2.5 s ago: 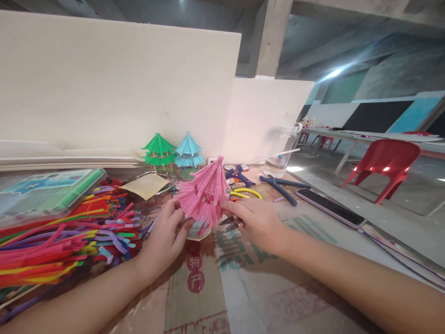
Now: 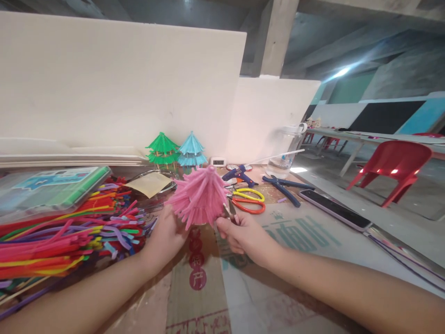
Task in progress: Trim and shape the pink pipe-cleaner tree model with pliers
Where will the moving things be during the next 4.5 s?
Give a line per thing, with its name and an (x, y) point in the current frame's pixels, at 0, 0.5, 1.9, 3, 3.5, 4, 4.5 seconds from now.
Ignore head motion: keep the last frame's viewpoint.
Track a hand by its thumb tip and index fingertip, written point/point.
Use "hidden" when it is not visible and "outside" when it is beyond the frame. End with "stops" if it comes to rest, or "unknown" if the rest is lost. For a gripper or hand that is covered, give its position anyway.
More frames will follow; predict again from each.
pink pipe-cleaner tree model: (200, 197) (190, 189) (188, 185) (199, 195) (201, 197) (204, 197) (207, 197)
small metal snips: (231, 211) (230, 207) (270, 211) hidden hidden hidden hidden
left hand: (192, 216)/(199, 204) (194, 209)/(193, 199) (190, 205)/(189, 197) (198, 214)/(198, 198) (204, 220)/(200, 207) unknown
right hand: (212, 219)/(222, 233) (214, 215)/(216, 222) (260, 220)/(266, 244) (241, 194)/(239, 196) (238, 201)/(239, 197) (243, 193)/(240, 189) (246, 192)/(241, 188)

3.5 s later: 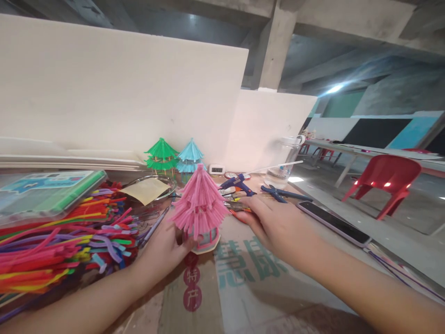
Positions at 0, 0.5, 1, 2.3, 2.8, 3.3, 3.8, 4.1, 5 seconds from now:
small metal snips: hidden hidden hidden (240, 201) (240, 202) (238, 204) (237, 203) (237, 203) (246, 190)
right hand: (239, 213)/(240, 209) (243, 204)/(241, 200) (247, 203)/(241, 198) (237, 203)/(236, 216) (238, 203)/(236, 217) (234, 207)/(240, 220) (235, 205)/(247, 217) (236, 207)/(236, 217) (246, 187)/(240, 205)

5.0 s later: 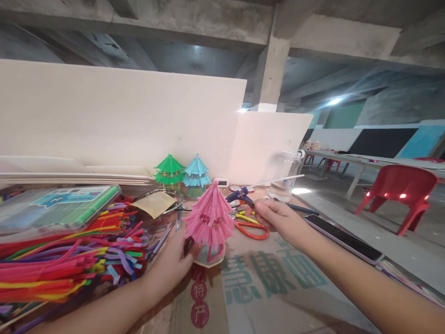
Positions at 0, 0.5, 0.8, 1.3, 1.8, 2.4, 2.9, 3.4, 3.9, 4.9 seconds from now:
small metal snips: (250, 204) (245, 206) (247, 205) (247, 204) (246, 209) (244, 211) (246, 205) (247, 208) (242, 215) (243, 213)
left hand: (200, 243)/(201, 228) (199, 242)/(201, 229) (200, 242)/(202, 227) (201, 242)/(202, 225) (200, 239)/(200, 236) (202, 240)/(203, 235) (195, 234)/(201, 227) (197, 241)/(200, 241) (200, 240)/(203, 226) (202, 240)/(204, 228)
right hand: (250, 201)/(246, 218) (244, 211)/(237, 211) (247, 205)/(238, 211) (246, 206)/(239, 213) (243, 209)/(241, 223) (243, 211)/(244, 224) (245, 209)/(244, 219) (245, 209)/(243, 221) (240, 216)/(245, 231) (241, 212)/(253, 230)

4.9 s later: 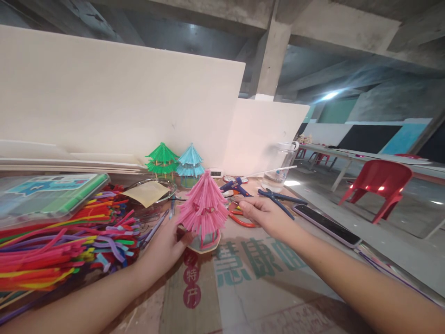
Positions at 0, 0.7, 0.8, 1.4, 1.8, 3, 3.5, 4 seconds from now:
pink pipe-cleaner tree model: (204, 210) (204, 210) (204, 210) (204, 210) (213, 221) (216, 220) (211, 215) (207, 210)
small metal snips: (235, 202) (235, 203) (234, 204) (235, 208) (242, 217) (244, 197) stops
left hand: (194, 229)/(197, 217) (194, 229)/(197, 214) (195, 229)/(197, 216) (195, 232)/(194, 220) (197, 238)/(205, 221) (198, 247)/(201, 237) unknown
right hand: (234, 201)/(245, 218) (234, 202)/(242, 219) (233, 203)/(242, 219) (233, 206)/(250, 219) (247, 219)/(246, 232) (244, 195)/(239, 206) stops

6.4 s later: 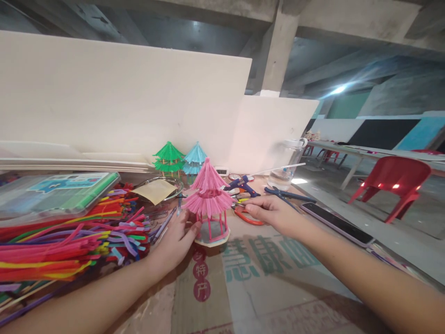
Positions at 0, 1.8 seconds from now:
right hand: (240, 208)/(245, 220) (244, 197)/(240, 210)

